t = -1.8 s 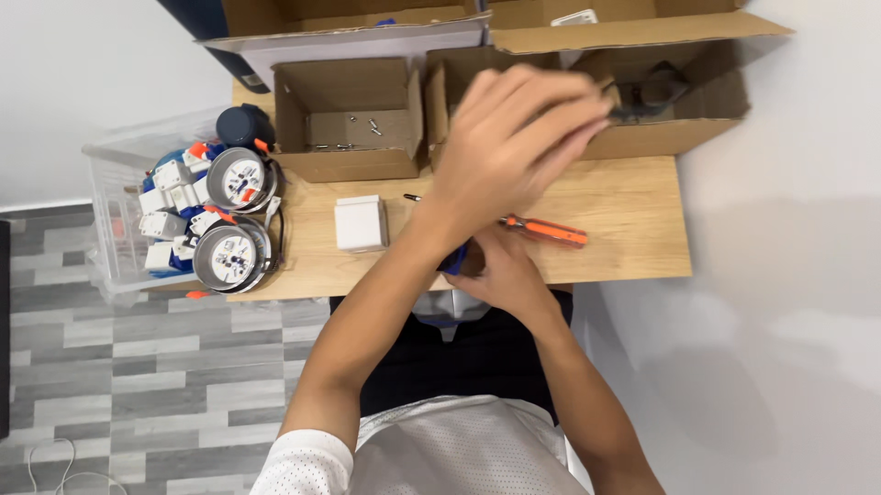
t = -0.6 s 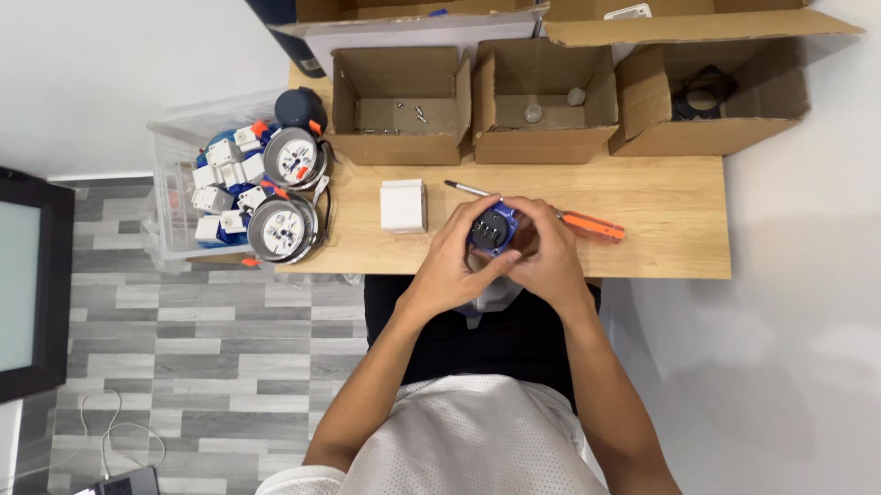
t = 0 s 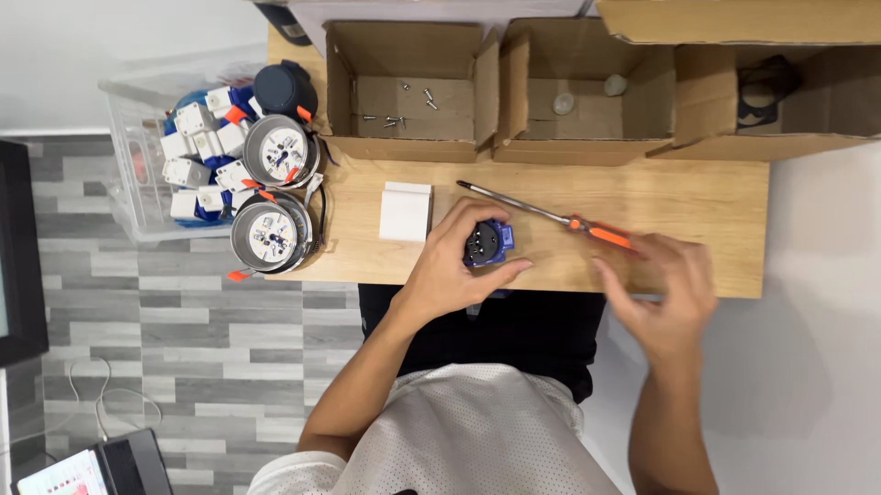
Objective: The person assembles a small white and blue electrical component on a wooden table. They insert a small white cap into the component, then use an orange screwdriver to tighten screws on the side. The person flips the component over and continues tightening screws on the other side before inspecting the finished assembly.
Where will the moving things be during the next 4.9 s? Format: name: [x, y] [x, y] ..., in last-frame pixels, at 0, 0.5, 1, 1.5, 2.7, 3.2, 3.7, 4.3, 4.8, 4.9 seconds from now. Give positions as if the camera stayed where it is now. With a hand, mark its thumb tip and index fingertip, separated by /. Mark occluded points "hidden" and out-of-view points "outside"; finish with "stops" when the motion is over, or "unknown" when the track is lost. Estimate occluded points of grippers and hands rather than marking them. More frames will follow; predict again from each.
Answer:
blue and black socket with hinged lid: [487, 243] [484, 250] [483, 262] [476, 268] [477, 275] [476, 275] [482, 273] [481, 272] [484, 267] [488, 268]
orange-handled screwdriver: [571, 223] [580, 228] [606, 317] [598, 319] [594, 329] [589, 329] [592, 326] [582, 326] [607, 328] [617, 328]
left hand: [526, 263]/[509, 215] [520, 251]/[503, 231] [503, 264]/[505, 247] [495, 266]/[497, 255] [489, 272]/[485, 269] [489, 279]/[487, 271] [496, 278]/[496, 270] [495, 275]/[494, 269] [500, 267]/[501, 264] [503, 265]/[501, 260]
right hand: [598, 261]/[633, 242] [583, 232]/[586, 217] [612, 333]/[604, 303] [607, 336]/[596, 310] [604, 346]/[591, 323] [598, 343]/[587, 326] [609, 317]/[589, 324] [591, 335]/[580, 325] [629, 322]/[611, 324] [628, 324]/[620, 323]

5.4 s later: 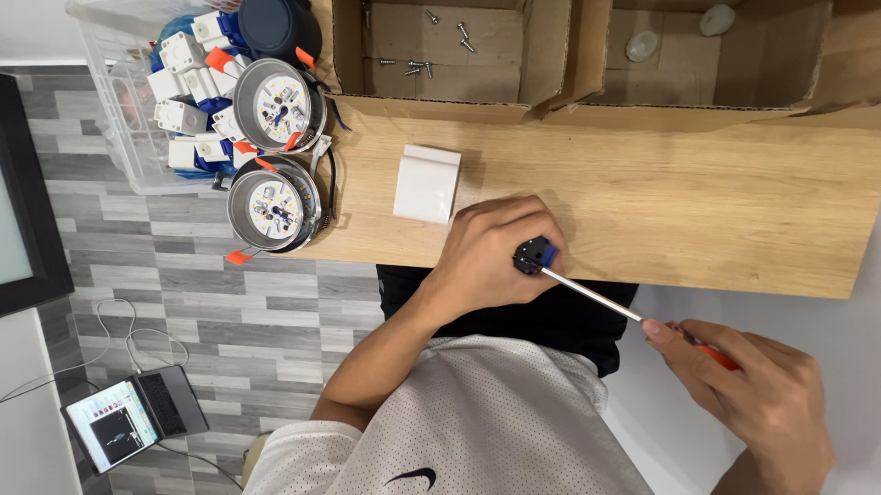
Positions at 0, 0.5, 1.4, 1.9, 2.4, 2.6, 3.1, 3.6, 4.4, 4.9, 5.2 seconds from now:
blue and black socket with hinged lid: [534, 256] [533, 258] [537, 246] [550, 229] [553, 222] [553, 219] [551, 223] [558, 226] [561, 223] [562, 228] [571, 238]
orange-handled screwdriver: [647, 323] [636, 322] [709, 291] [671, 228] [613, 196] [605, 189] [608, 188] [608, 187] stops
left hand: [551, 255]/[551, 258] [545, 253]/[548, 259] [577, 271]/[563, 224] [551, 257]/[567, 190] [576, 255]/[559, 180] [578, 253]/[555, 173] [579, 255]/[545, 194] [587, 266]/[564, 174] [577, 247]/[581, 183] [561, 241]/[587, 198] [553, 242]/[596, 218]
right hand: [662, 326]/[653, 331] [650, 344]/[643, 320] [710, 322]/[719, 288] [667, 245]/[686, 225] [622, 216]/[627, 197] [613, 207]/[619, 188] [614, 206]/[623, 185] [615, 204]/[628, 186] [617, 204]/[628, 186] [620, 202]/[636, 184] [623, 220]/[626, 205]

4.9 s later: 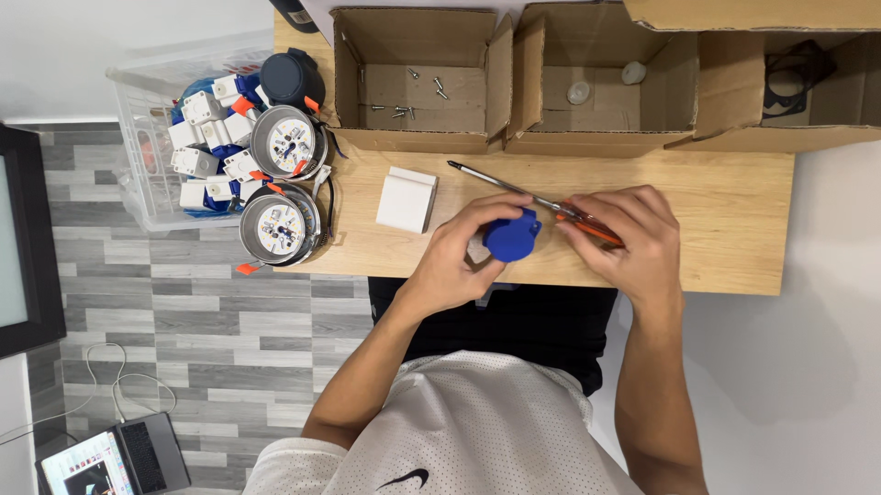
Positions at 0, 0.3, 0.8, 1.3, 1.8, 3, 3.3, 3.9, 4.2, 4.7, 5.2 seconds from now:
blue and black socket with hinged lid: [511, 237] [520, 245] [523, 241] [528, 237] [530, 252] [530, 245] [529, 244] [521, 232] stops
left hand: [513, 249]/[526, 210] [507, 251]/[535, 225] [506, 256]/[530, 212] [519, 261]/[523, 209] [510, 270]/[529, 224] [507, 263]/[547, 219] [506, 261]/[547, 215] [507, 253]/[532, 208] stops
right hand: [561, 218]/[571, 202] [561, 230]/[560, 217] [560, 234]/[535, 215] [522, 262]/[542, 206] [568, 265]/[564, 220] [572, 209]/[564, 191] [567, 220]/[550, 202] [512, 242]/[542, 193] [533, 220]/[538, 197] [515, 232]/[540, 190] [539, 220]/[543, 195]

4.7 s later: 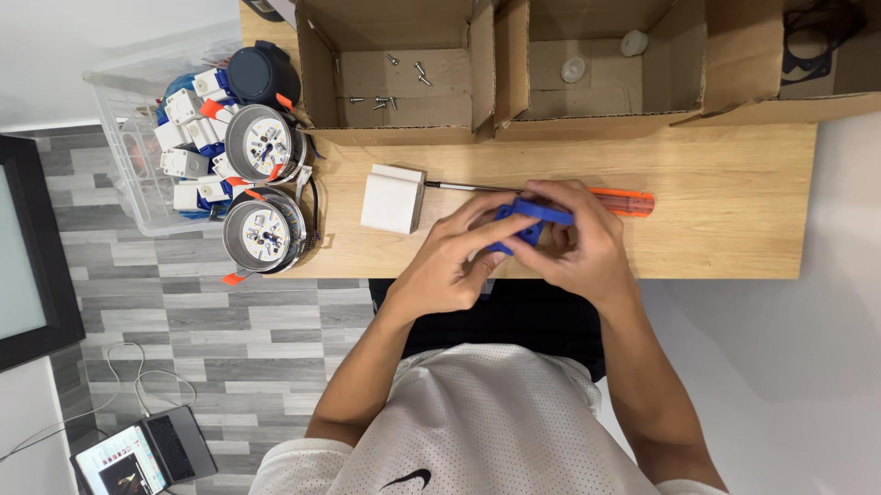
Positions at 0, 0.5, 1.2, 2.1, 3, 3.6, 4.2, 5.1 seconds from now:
left hand: [497, 252]/[531, 213] [502, 250]/[525, 208] [501, 250]/[488, 226] [498, 244]/[480, 207] [496, 252]/[515, 202] [500, 254]/[506, 193] [490, 239]/[514, 197] [521, 266]/[505, 191]
right hand: [505, 230]/[530, 184] [530, 217]/[534, 189] [533, 242]/[522, 217] [514, 246]/[533, 197] [548, 247]/[552, 201] [506, 257]/[540, 198] [506, 255]/[540, 210] [507, 263]/[530, 200]

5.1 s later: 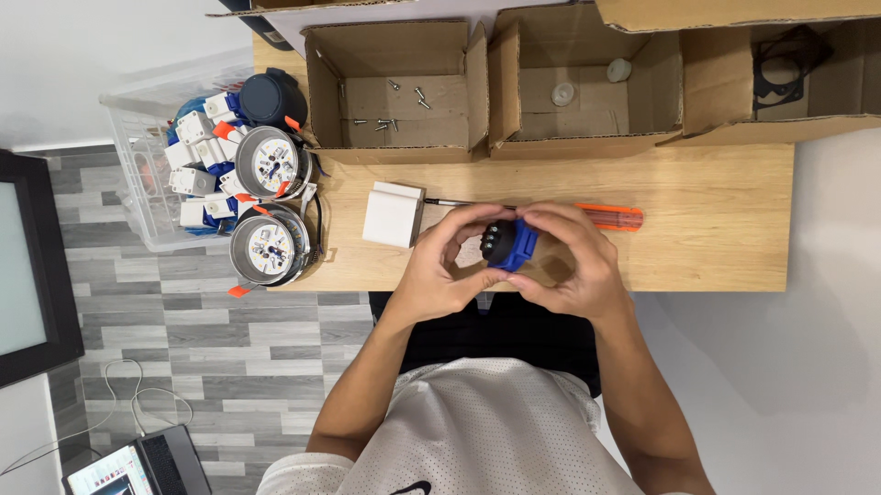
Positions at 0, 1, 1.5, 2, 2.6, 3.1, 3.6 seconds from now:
left hand: [517, 277]/[501, 205] [511, 259]/[500, 207] [500, 252]/[498, 213] [506, 256]/[493, 199] [499, 255]/[507, 209] [511, 261]/[493, 200] [510, 265]/[492, 204]
right hand: [503, 273]/[524, 214] [507, 261]/[522, 219] [506, 258]/[521, 217] [511, 252]/[527, 210] [517, 239]/[526, 220] [527, 248]/[531, 215] [508, 254]/[522, 208]

